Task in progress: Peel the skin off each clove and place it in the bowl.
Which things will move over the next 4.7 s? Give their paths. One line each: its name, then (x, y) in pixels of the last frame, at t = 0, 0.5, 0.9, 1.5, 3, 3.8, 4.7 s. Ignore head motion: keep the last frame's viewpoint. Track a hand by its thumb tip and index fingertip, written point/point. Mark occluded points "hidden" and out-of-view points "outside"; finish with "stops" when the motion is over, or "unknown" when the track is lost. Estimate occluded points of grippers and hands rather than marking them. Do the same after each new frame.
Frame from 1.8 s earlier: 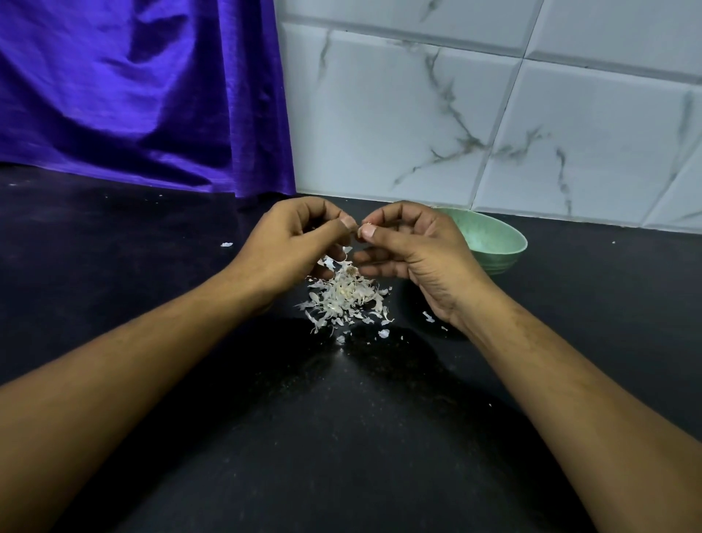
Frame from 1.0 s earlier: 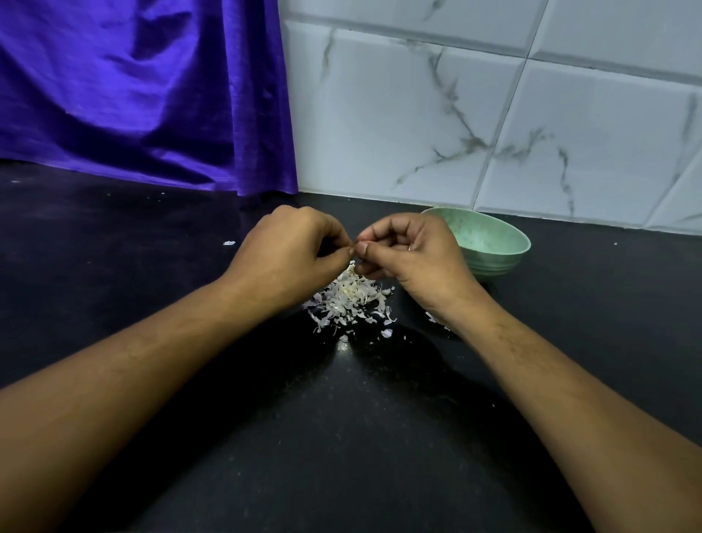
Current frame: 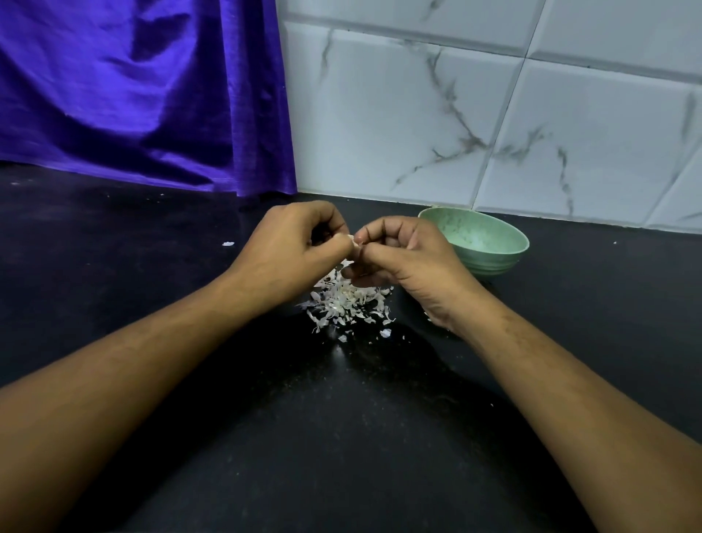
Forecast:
left hand: (350, 239)/(348, 247) (350, 231)/(323, 249) (351, 224)/(341, 246) (345, 230)/(347, 228) (358, 228)/(352, 235) (362, 229)/(346, 240) (332, 209)/(332, 224)
right hand: (356, 254)/(356, 247) (361, 245)/(357, 234) (371, 236)/(359, 232) (360, 237)/(358, 236) (355, 245)/(365, 241) (360, 244)/(358, 232) (368, 227)/(363, 230)

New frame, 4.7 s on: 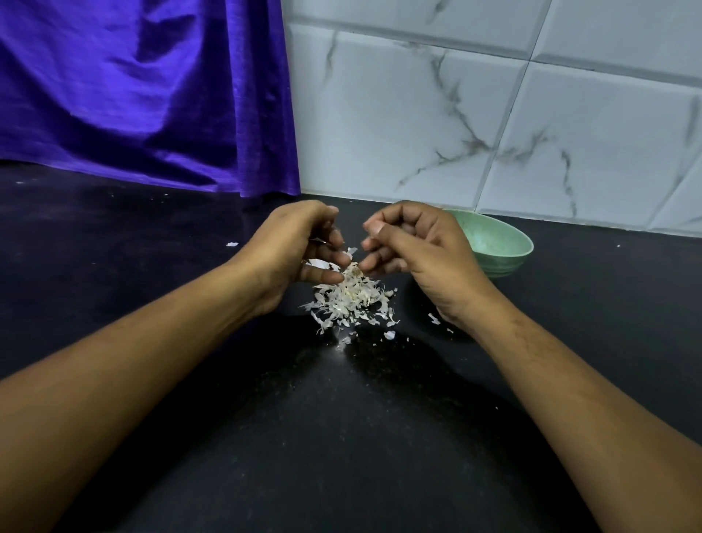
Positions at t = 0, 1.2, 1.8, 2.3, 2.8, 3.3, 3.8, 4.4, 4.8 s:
left hand: (337, 211)/(337, 225) (352, 223)/(354, 234) (345, 271)/(322, 278) (336, 286)/(329, 287) (343, 268)/(350, 258) (334, 260)/(339, 253) (341, 266)/(339, 265) (326, 239)/(332, 241) (333, 292)/(327, 281)
right hand: (373, 229)/(368, 232) (466, 187)/(461, 195) (344, 318)/(345, 296) (350, 298)/(358, 297) (376, 269)/(366, 265) (343, 293)/(348, 273) (368, 268)/(367, 269) (378, 268)/(370, 264) (362, 297)/(370, 268)

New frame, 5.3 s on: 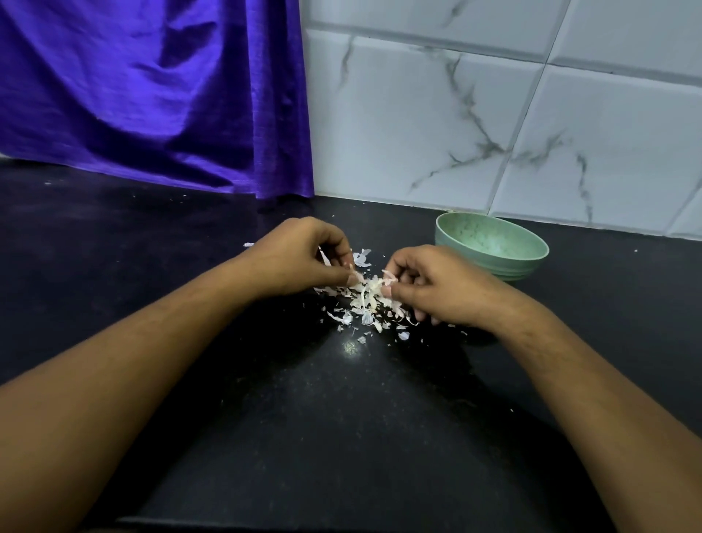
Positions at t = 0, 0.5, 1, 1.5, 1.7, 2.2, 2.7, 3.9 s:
small garlic clove: hidden hidden hidden hidden hidden (372, 261) (375, 257) (378, 247)
left hand: (360, 282)/(349, 270) (344, 238)/(340, 230) (347, 247)/(346, 242) (355, 267)/(347, 259) (365, 273)/(354, 266) (376, 265)/(367, 257) (387, 255)/(371, 260) (381, 251)/(372, 248)
right hand: (382, 289)/(389, 290) (390, 277)/(387, 276) (381, 278)/(381, 277) (383, 283)/(371, 278) (375, 287)/(380, 281) (367, 275)/(374, 263) (378, 260)/(376, 256) (373, 249)/(380, 246)

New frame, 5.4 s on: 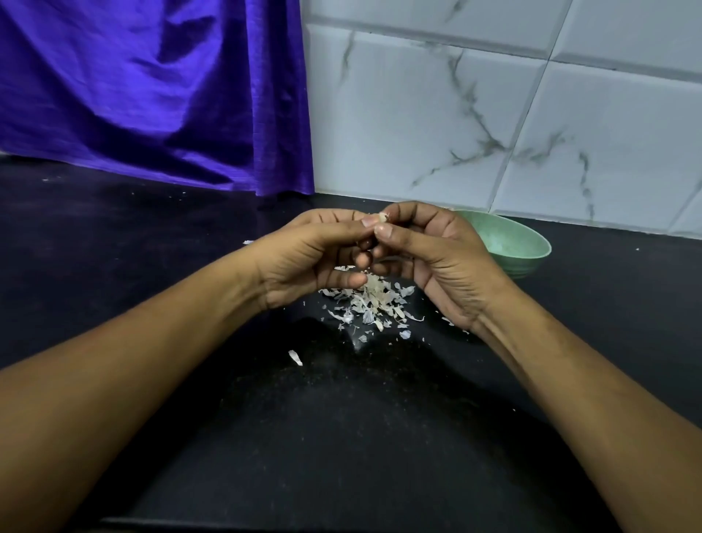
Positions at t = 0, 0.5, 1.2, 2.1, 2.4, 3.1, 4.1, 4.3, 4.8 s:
small garlic clove: (382, 219) (378, 218) (377, 240) (370, 241) (376, 238) (388, 221) (389, 228) (392, 231) (390, 242)
left hand: (381, 222)/(385, 235) (384, 217)/(383, 229) (371, 240)/(372, 244) (363, 245)/(371, 255) (375, 244)/(372, 250) (347, 235)/(354, 253) (372, 237)/(359, 255) (372, 237)/(359, 252) (370, 237)/(357, 248)
right hand: (382, 236)/(382, 224) (385, 231)/(387, 224) (381, 246)/(381, 240) (376, 246)/(375, 240) (384, 243)/(377, 236) (392, 224)/(387, 219) (391, 233)/(388, 223) (385, 239)/(388, 228) (379, 251)/(374, 238)

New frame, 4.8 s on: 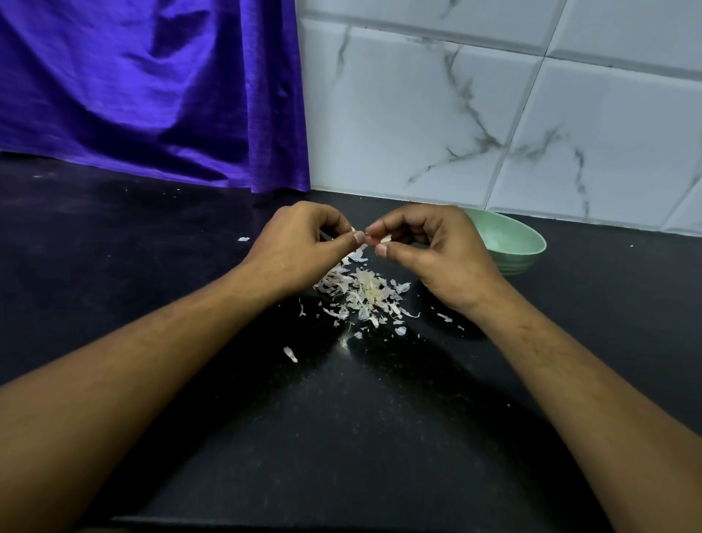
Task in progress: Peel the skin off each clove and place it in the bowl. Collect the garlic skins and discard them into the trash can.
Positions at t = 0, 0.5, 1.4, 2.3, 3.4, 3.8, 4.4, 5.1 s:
pile of garlic skins: (365, 292) (365, 292) (365, 292) (365, 292) (350, 301) (365, 318) (382, 314) (339, 294)
left hand: (365, 233)/(352, 245) (365, 235)/(352, 244) (367, 257)/(361, 252) (349, 228)/(323, 247) (340, 241)/(349, 260) (347, 245)/(357, 254) (372, 221)/(381, 243) (291, 184)/(322, 215)
right hand: (374, 248)/(369, 235) (383, 230)/(381, 230) (441, 198)/(432, 203) (374, 235)/(362, 232) (349, 247)/(330, 282) (481, 241)/(431, 259) (449, 223)/(402, 238) (303, 311)/(322, 251)

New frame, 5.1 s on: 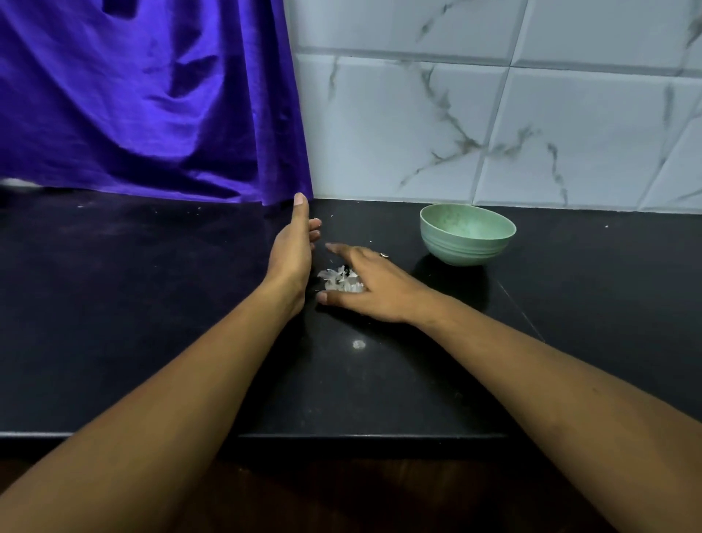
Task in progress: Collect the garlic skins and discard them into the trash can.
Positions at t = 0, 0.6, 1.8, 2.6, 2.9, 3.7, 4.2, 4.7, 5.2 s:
pile of garlic skins: (344, 281) (350, 277) outside outside outside outside outside outside hidden
left hand: (300, 197)/(326, 220) (317, 218)/(335, 240) outside outside outside outside outside outside (329, 256)/(335, 253)
right hand: (317, 297)/(328, 250) (331, 270)/(369, 294) outside outside outside outside outside outside (370, 327)/(413, 276)

